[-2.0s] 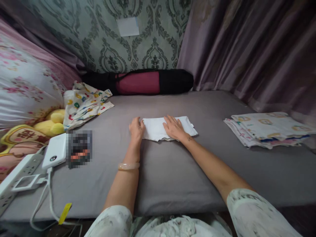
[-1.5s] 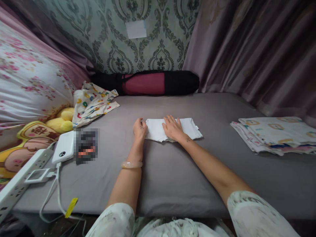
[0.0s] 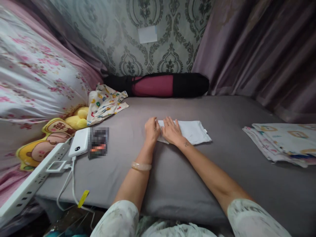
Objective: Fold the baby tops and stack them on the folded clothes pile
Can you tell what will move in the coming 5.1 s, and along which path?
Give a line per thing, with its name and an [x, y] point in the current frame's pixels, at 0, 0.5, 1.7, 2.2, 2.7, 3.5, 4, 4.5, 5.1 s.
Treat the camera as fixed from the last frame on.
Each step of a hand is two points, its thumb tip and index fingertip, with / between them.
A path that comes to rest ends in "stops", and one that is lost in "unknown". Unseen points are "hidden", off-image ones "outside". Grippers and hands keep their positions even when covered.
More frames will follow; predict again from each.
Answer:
white folded baby top: [183, 132] [183, 132] [182, 133] [184, 134] [223, 134] outside outside outside [311, 137]
left hand: [157, 122]/[157, 119] [168, 128]/[169, 125] [159, 128]/[153, 125] [161, 130]/[157, 131] [197, 117]/[195, 115] [291, 122]/[288, 121] [293, 130]/[287, 129] [287, 134]/[271, 128] [292, 145]/[287, 135]
right hand: [163, 127]/[163, 120] [172, 128]/[171, 122] [200, 127]/[200, 123] [197, 130]/[200, 132] [230, 135]/[228, 129] outside outside outside outside

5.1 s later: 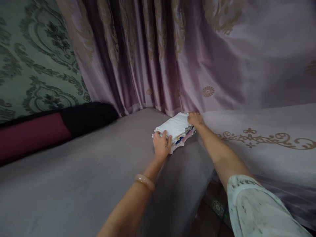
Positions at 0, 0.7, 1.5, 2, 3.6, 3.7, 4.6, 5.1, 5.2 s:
white folded baby top: [175, 126] [160, 144] stops
left hand: [170, 137]/[167, 131] [171, 148]/[171, 139] [114, 172]/[114, 165] [93, 180]/[96, 173] unknown
right hand: [188, 117]/[188, 115] [167, 127]/[168, 121] unknown

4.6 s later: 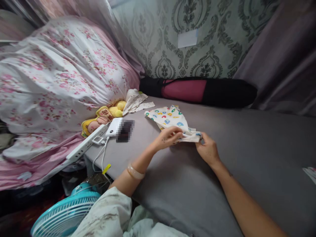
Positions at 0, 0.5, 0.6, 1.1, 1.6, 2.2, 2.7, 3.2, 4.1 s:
colorful letter-print baby shirt: [170, 121] [180, 130] [180, 131] [190, 129] [203, 133] [192, 142] [198, 155] [197, 157] [201, 158]
left hand: [181, 134]/[183, 135] [125, 136]/[128, 132] [124, 135]/[126, 132] [159, 151]/[165, 139] [175, 135]/[173, 135] [169, 118]/[167, 118] [191, 127]/[189, 132] [214, 134]/[206, 139] [219, 133]/[222, 134]
right hand: [196, 137]/[194, 134] [206, 133]/[207, 138] [205, 134]/[208, 139] [208, 112]/[208, 112] [222, 101]/[227, 104] [243, 136]/[236, 134] [215, 140]/[212, 139] [219, 143]/[210, 136] [225, 141]/[220, 135]

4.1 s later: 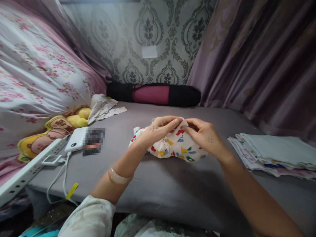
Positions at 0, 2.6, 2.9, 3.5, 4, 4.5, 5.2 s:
colorful letter-print baby shirt: [170, 143] [187, 86] [188, 96] [204, 93] [182, 171] [168, 159] [167, 149]
right hand: [183, 126]/[180, 123] [220, 51]/[216, 55] [222, 50]/[218, 53] [277, 40]/[259, 37] [236, 64]/[228, 65] [184, 121]/[184, 121] [179, 117]/[179, 117]

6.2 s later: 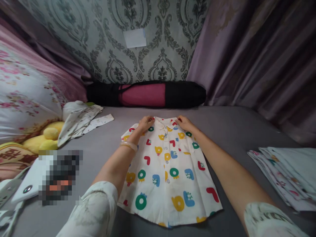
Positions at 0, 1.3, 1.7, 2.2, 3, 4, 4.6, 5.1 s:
left hand: [154, 120]/[154, 121] [183, 135]/[181, 129] [184, 137]/[180, 129] [180, 136]/[179, 128] [132, 124]/[133, 122] [133, 129]/[131, 127] [125, 127]/[126, 126] [125, 134]/[120, 129]
right hand: [176, 120]/[176, 121] [203, 127]/[202, 126] [206, 130]/[204, 129] [183, 132]/[182, 126] [168, 129]/[167, 124] [145, 128]/[149, 122] [145, 127]/[150, 121] [162, 128]/[164, 121]

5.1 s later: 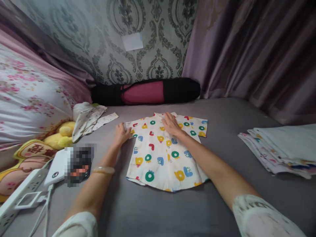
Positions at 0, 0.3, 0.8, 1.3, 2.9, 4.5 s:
left hand: [130, 128]/[125, 124] [134, 144]/[132, 142] [138, 159]/[134, 157] [136, 163]/[131, 164] [139, 140]/[140, 137] [196, 143]/[194, 145]
right hand: [163, 119]/[164, 114] [181, 124]/[183, 119] [187, 155]/[185, 142] [206, 161]/[207, 159] [178, 143]/[178, 135] [207, 157]/[209, 164]

